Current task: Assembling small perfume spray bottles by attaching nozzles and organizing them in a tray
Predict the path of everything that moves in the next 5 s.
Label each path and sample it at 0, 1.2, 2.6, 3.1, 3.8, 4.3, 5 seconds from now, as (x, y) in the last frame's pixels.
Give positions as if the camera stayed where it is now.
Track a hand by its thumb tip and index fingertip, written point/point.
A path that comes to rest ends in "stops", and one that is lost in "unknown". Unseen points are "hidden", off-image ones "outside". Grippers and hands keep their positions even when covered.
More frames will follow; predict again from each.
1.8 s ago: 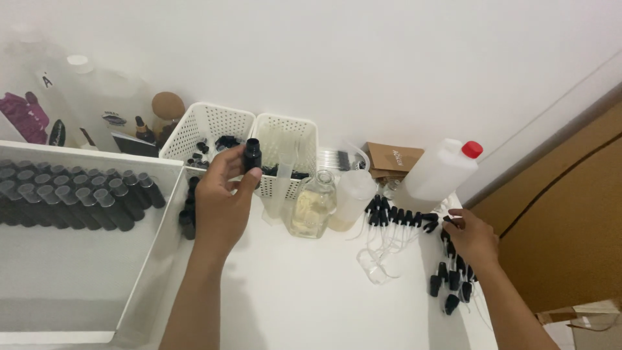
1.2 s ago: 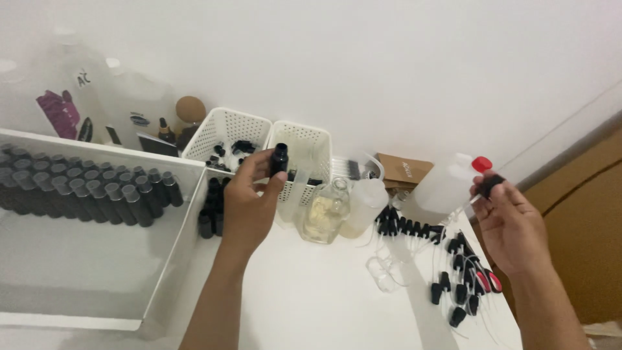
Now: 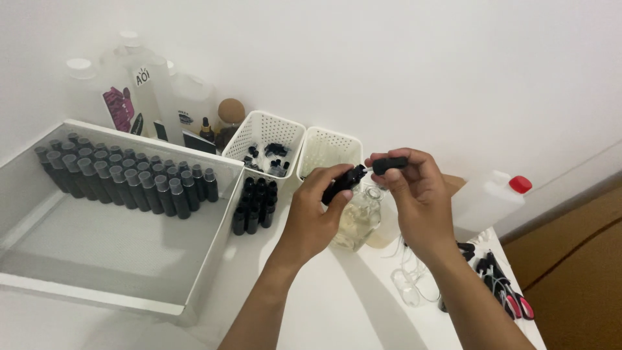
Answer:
small black perfume bottle: (341, 185) (330, 185) (313, 177) (305, 175) (303, 176) (332, 188) (334, 188)
black spray nozzle with dip tube: (388, 165) (355, 169) (332, 161) (323, 158) (319, 159) (351, 175) (355, 179)
left hand: (350, 188)/(352, 164) (346, 181)/(345, 167) (320, 169)/(324, 161) (312, 170)/(316, 161) (306, 170)/(313, 164) (335, 178)/(345, 175) (348, 191)/(346, 178)
right hand: (391, 169)/(393, 153) (345, 170)/(360, 180) (354, 174)/(363, 154) (461, 232)/(466, 217) (462, 246)/(470, 237) (391, 200)/(389, 161) (349, 168)/(364, 188)

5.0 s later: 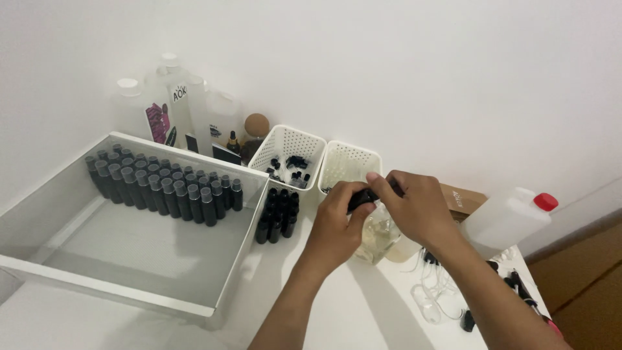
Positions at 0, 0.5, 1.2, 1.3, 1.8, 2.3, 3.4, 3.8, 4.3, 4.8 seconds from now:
small black perfume bottle: (357, 200) (354, 192) (366, 215) (368, 212) (368, 195) (367, 222) (374, 179) (380, 179) (386, 181) (366, 185)
black spray nozzle with dip tube: (377, 192) (376, 175) (381, 180) (384, 182) (385, 177) (376, 198) (365, 151) (377, 145) (384, 149) (364, 149)
left hand: (371, 203)/(369, 190) (365, 196)/(361, 182) (366, 201)/(384, 209) (370, 208)/(380, 216) (371, 200)/(362, 183) (383, 220)/(381, 208) (309, 165)/(300, 157) (294, 164)/(298, 159) (304, 157)/(303, 159) (309, 131)/(314, 119)
right hand: (371, 181)/(386, 201) (371, 182)/(381, 186) (381, 185)/(353, 180) (381, 190)/(356, 188) (377, 192)/(354, 179) (377, 217)/(361, 197) (385, 192)/(376, 185) (390, 198)/(379, 182) (394, 199)/(385, 186) (371, 201)/(367, 199)

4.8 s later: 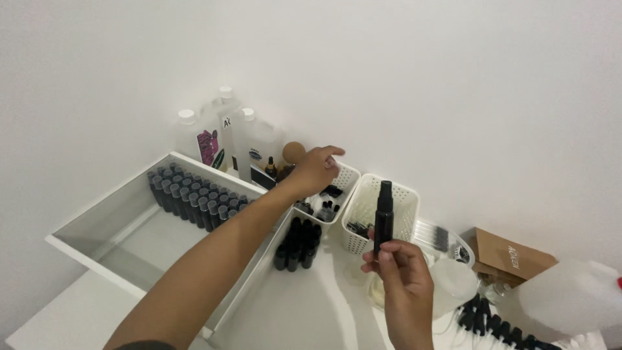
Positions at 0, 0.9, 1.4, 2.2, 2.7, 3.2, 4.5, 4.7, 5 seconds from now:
small black perfume bottle: (383, 234) (371, 230) (373, 227) (239, 215) (258, 218) hidden hidden hidden hidden
black spray nozzle with dip tube: (385, 196) (361, 198) (366, 199) hidden hidden hidden hidden hidden hidden
small clear spray cap: (332, 160) (354, 174) (362, 185) hidden hidden hidden hidden hidden hidden
left hand: (338, 168)/(345, 155) (358, 173)/(366, 168) (365, 171)/(380, 201) (235, 192)/(246, 203) (270, 219)/(266, 215) (240, 226)/(259, 212) (238, 220)/(258, 214) (239, 221)/(257, 221) (248, 219)/(259, 215)
right hand: (386, 253)/(382, 250) (381, 247)/(384, 234) (386, 245)/(387, 234) (371, 260)/(366, 246) (390, 266)/(383, 248) (404, 270)/(397, 251) (475, 275)/(466, 256) (473, 273)/(463, 255) (467, 273)/(459, 256)

